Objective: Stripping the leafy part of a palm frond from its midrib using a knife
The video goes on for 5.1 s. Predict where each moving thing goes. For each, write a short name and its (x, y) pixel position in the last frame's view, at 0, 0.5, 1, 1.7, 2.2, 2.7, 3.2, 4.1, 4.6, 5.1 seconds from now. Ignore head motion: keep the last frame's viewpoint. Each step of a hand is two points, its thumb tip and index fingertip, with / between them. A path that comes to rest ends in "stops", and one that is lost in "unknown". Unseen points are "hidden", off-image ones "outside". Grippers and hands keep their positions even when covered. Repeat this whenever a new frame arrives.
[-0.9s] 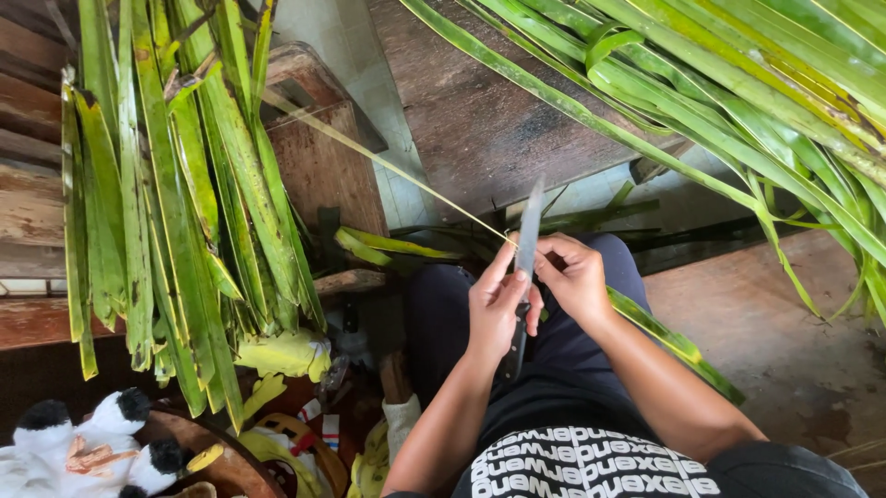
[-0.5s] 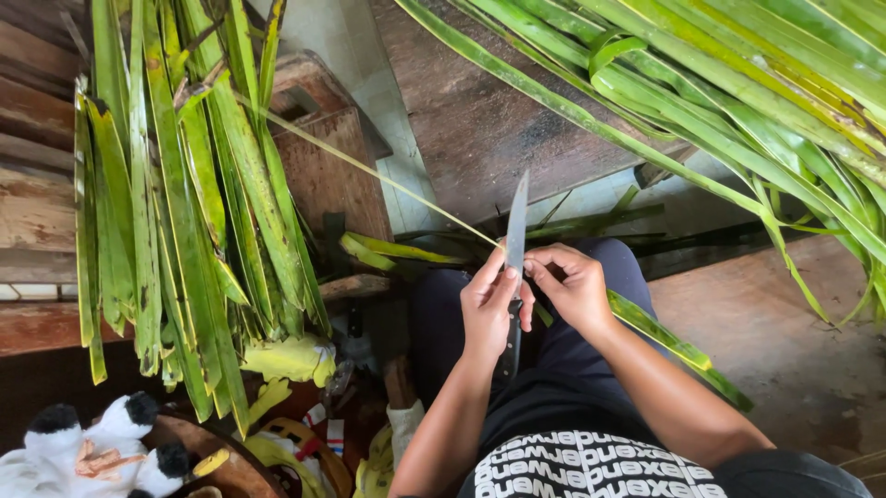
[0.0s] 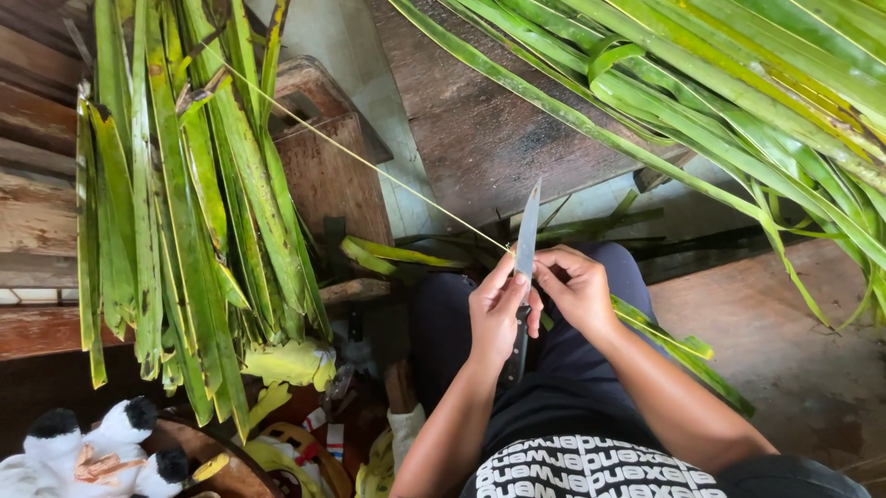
thin palm leaf midrib: (471, 228) (479, 232) (482, 237) (490, 238) (495, 246) (503, 246) (506, 247) (514, 248) (507, 241) (500, 242)
left hand: (522, 278)/(517, 243) (529, 281)/(523, 241) (518, 274)/(509, 238) (519, 274)/(512, 240) (522, 277)/(516, 243) (525, 277)/(518, 243) (518, 274)/(510, 239) (529, 283)/(507, 238) (531, 293)/(489, 238) (528, 298)/(489, 239)
right hand: (532, 266)/(528, 266) (535, 268)/(531, 264) (536, 270)/(533, 268) (540, 269)/(537, 270) (532, 268)/(531, 268) (530, 261)/(529, 260) (530, 262)/(528, 260) (536, 264)/(536, 260) (530, 260)/(519, 254) (517, 265)/(510, 260)

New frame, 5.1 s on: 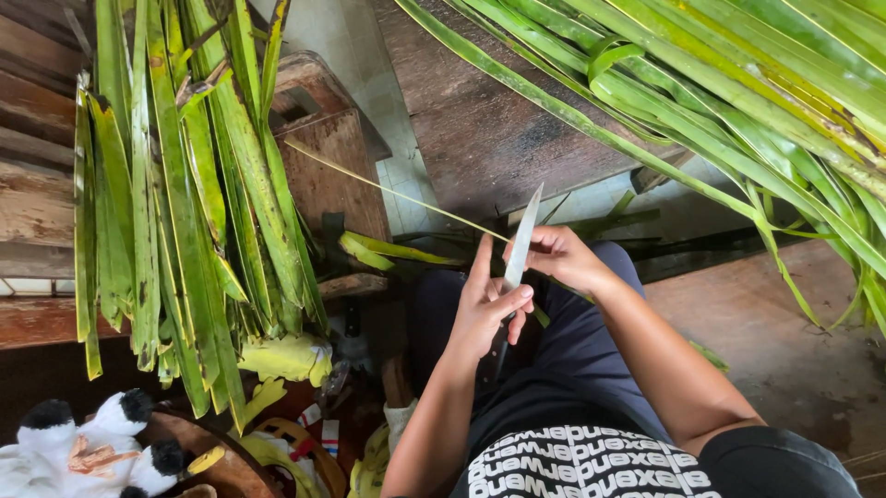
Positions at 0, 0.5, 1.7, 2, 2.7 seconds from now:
thin palm leaf midrib: (498, 237) (492, 227) (470, 223) (466, 225) (398, 191)
left hand: (527, 292)/(488, 234) (505, 262)/(496, 224) (506, 264)/(475, 226) (513, 267)/(502, 229) (519, 267)/(512, 230)
right hand: (515, 259)/(509, 255) (507, 260)/(508, 260) (541, 262)/(535, 263) (530, 262)/(524, 260) (534, 262)/(525, 255)

